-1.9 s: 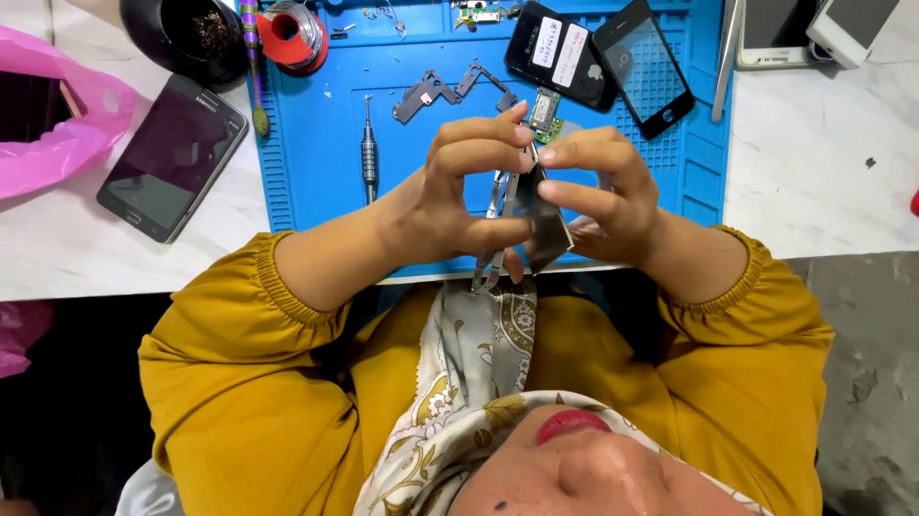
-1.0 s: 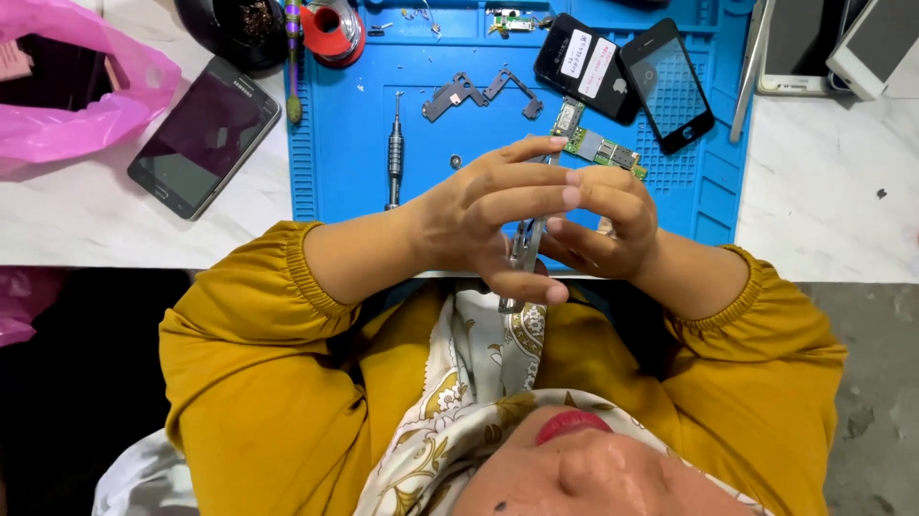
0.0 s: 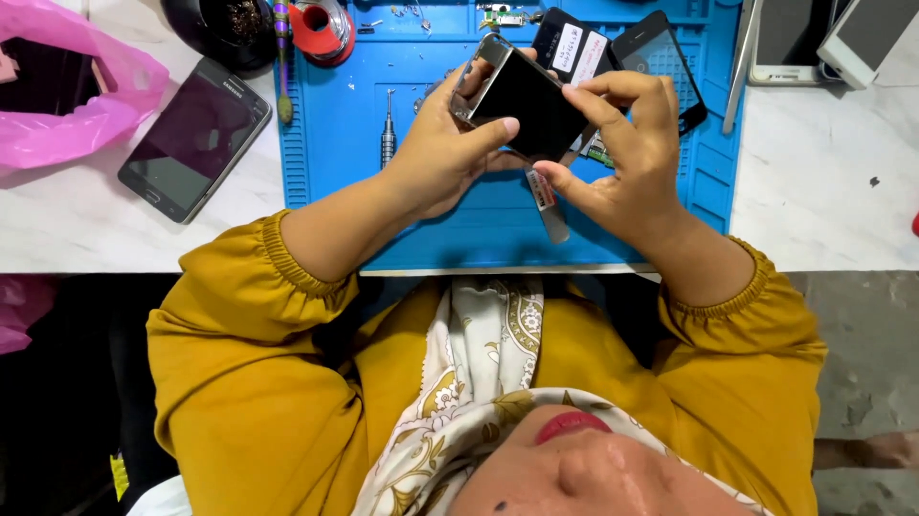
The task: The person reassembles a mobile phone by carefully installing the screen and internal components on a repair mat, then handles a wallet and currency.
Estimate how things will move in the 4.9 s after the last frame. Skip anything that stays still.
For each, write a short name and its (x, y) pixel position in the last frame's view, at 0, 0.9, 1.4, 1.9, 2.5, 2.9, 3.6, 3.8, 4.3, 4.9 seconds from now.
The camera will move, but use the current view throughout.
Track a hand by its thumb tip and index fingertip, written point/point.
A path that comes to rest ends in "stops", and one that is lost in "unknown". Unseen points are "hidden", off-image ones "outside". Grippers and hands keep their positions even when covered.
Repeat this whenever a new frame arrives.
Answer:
silver phone frame: (517, 103) (540, 129) (541, 127) (524, 108) (500, 97) (515, 97) (536, 130) (540, 134) (528, 125) (531, 125)
black LCD screen panel: (528, 107) (541, 131) (541, 130) (528, 109) (500, 93) (520, 95) hidden hidden hidden hidden
black phone front glass: (658, 64) (658, 64) (658, 64) (658, 64) (642, 60) (664, 60) (551, 124) (551, 127) (542, 122) (543, 128)
left hand: (521, 121)/(524, 57) (529, 135)/(540, 90) (530, 141)/(540, 87) (518, 123)/(507, 43) (499, 145)/(522, 67) (510, 167)/(542, 74) (539, 195)/(537, 85) (538, 195)/(537, 83) (555, 199)/(527, 68) (562, 208)/(538, 82)
right hand: (536, 160)/(566, 90) (576, 143)/(586, 120) (581, 140)/(583, 115) (607, 117)/(595, 94) (617, 103)/(657, 23) (638, 82)/(686, 37) (536, 168)/(566, 103) (535, 167)/(562, 105) (536, 165)/(553, 107) (536, 172)/(554, 121)

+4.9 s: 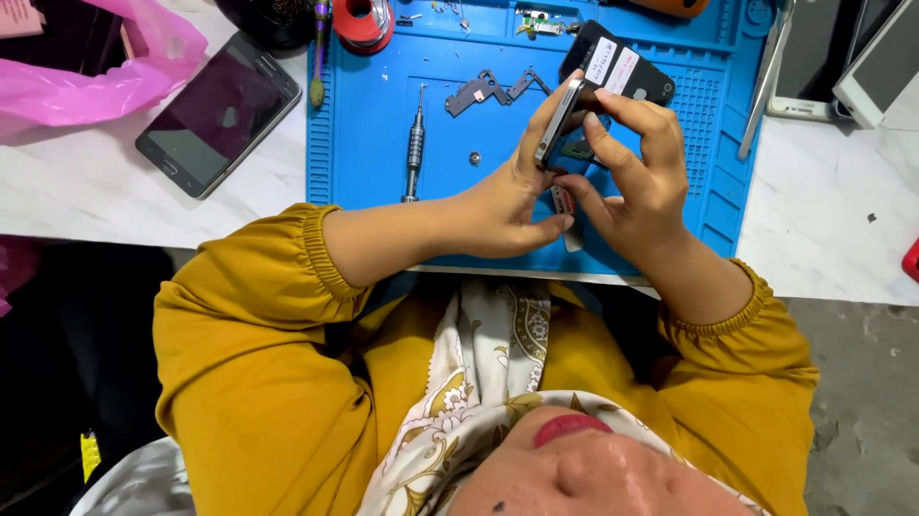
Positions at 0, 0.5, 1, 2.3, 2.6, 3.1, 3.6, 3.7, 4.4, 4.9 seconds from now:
silver phone frame: (560, 126) (577, 144) (570, 135) (521, 102) (507, 116) (511, 98) (505, 91) (505, 93) (531, 90) (517, 121)
black LCD screen panel: hidden hidden (562, 133) (512, 112) (498, 123) (501, 107) (496, 100) (497, 101) (523, 96) hidden
black phone front glass: (574, 129) (583, 155) (570, 134) (529, 116) (514, 126) (517, 110) (511, 102) (512, 103) (540, 99) hidden
left hand: (582, 210)/(573, 84) (557, 159)/(592, 108) (511, 114)/(546, 62) (491, 61)/(478, 58) (479, 75)/(466, 71) (478, 47)/(470, 51) (462, 24)/(469, 42) (465, 29)/(470, 43) (490, 46)/(494, 51) (530, 218)/(543, 199)
right hand: (559, 173)/(584, 124) (561, 194)/(609, 152) (593, 201)/(590, 235) (645, 295)/(652, 288) (492, 177)/(525, 178) (573, 214)/(624, 176) (816, 284)/(803, 258) (800, 278)/(790, 253) (741, 248)/(732, 275) (784, 288)/(781, 288)

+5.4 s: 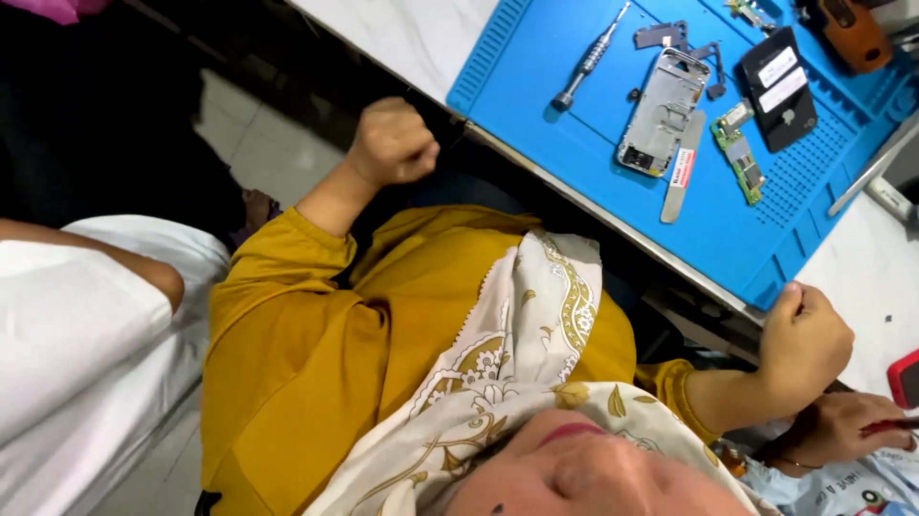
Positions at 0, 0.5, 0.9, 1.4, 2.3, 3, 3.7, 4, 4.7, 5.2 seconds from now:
black zippered wallet: hidden hidden hidden (396, 183) (469, 187) (465, 200) (459, 201) stops
left hand: (439, 139)/(422, 143) (422, 59)/(421, 42) (395, 83)/(397, 74) (366, 180)/(380, 155) (427, 193)/(457, 181) (438, 186)/(465, 193) (453, 208)/(470, 184) (453, 212)/(467, 185) (447, 210)/(458, 200) (450, 214)/(460, 198)
right hand: (804, 286)/(783, 310) (794, 260)/(818, 243) (793, 250)/(805, 242) (495, 269)/(497, 202) (499, 198)/(490, 190) (479, 216)/(494, 198) (480, 190)/(481, 191) (483, 188)/(481, 185) (478, 197)/(483, 193) (470, 200)/(477, 199)

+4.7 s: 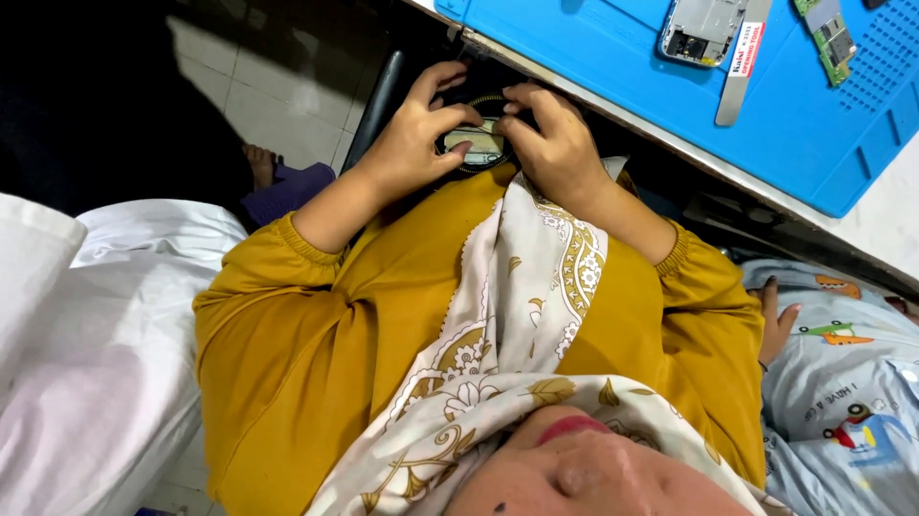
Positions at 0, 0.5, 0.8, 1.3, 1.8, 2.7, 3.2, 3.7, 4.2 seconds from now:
black zippered wallet: (475, 132) (473, 134) (471, 136) (473, 136) (473, 131) (477, 122) (467, 123) (434, 91) (518, 151)
yellow-green banknote: (474, 140) (471, 144) (478, 139) (487, 136) (481, 128) (727, 99) outside outside outside
left hand: (466, 141)/(478, 127) (470, 145)/(481, 125) (480, 144)/(482, 132) (476, 129)/(483, 129) (474, 131)/(473, 131) (466, 129)/(489, 116) (459, 161)/(478, 112) (437, 129)/(372, 16) (550, 161)/(485, 133)
right hand: (503, 123)/(509, 116) (492, 127)/(501, 124) (489, 137)/(503, 146) (501, 129)/(504, 136) (504, 134)/(516, 127) (784, 128)/(777, 149) outside outside (545, 170)/(550, 111)

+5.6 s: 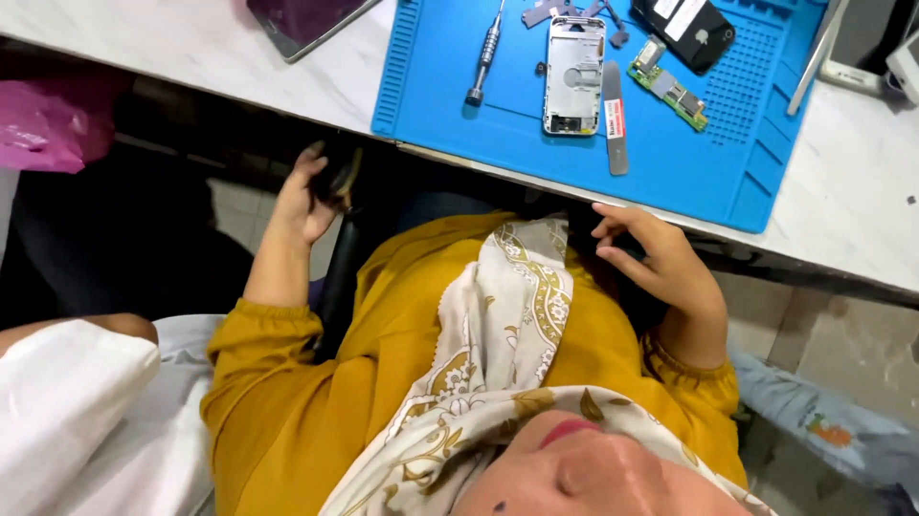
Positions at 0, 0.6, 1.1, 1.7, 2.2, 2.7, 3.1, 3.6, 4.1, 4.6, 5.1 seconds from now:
silver phone frame: (574, 76) (574, 76) (574, 76) (574, 76) (574, 76) (574, 76) (574, 76) (574, 104) (608, 50) outside (570, 2)
black LCD screen panel: hidden hidden hidden hidden hidden hidden hidden hidden hidden outside (577, 7)
black phone front glass: hidden hidden hidden hidden hidden hidden hidden hidden hidden outside (577, 7)
black iPhone back cover with stickers: (684, 23) (684, 23) (684, 23) (684, 23) (684, 23) (684, 23) (684, 23) (684, 34) (721, 25) (769, 14) (773, 10)
left hand: (326, 162)/(331, 147) (334, 123)/(312, 114) (385, 119)/(366, 102) (368, 140)/(361, 133) (360, 188)/(337, 196) (633, 122)/(585, 79) (616, 7)/(571, 4) (538, 145)/(611, 54) (590, 51)/(601, 6) outside outside
right hand: (599, 253)/(593, 206) (607, 261)/(600, 218) (590, 258)/(581, 226) (585, 259)/(575, 229) (639, 264)/(626, 229) unknown

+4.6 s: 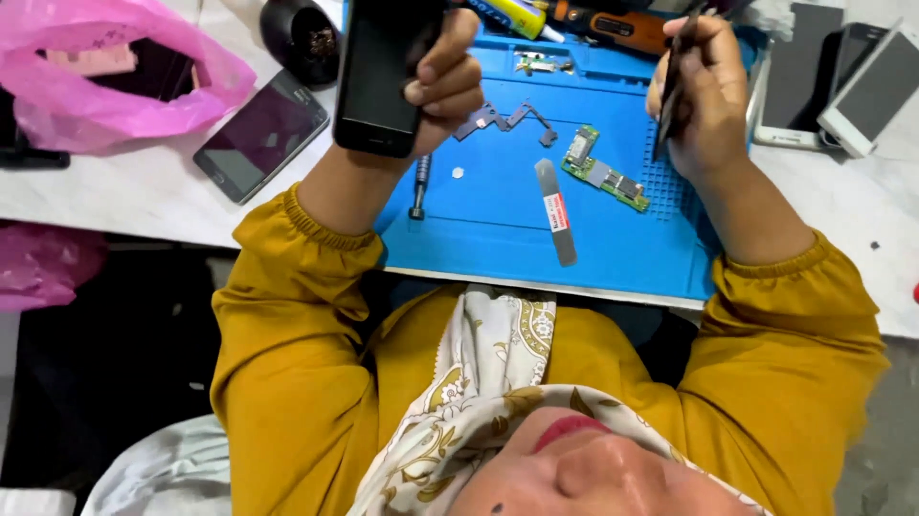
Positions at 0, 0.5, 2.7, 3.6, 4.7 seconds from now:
silver phone frame: (388, 69) (481, 99) (453, 83) (497, 100) (535, 180)
black LCD screen panel: (388, 60) (490, 100) (449, 77) (496, 111) (535, 180)
black phone front glass: (388, 69) (490, 100) (452, 83) (497, 110) (535, 180)
left hand: (387, 16)/(432, 38) (448, 22)/(508, 40) (386, 17)/(442, 35) (467, 47)/(502, 54) (558, 131)/(567, 150)
right hand: (682, 59)/(669, 37) (716, 50)/(647, 50) (581, 133)/(575, 117) (540, 106)/(541, 118) (589, 136)/(595, 129)

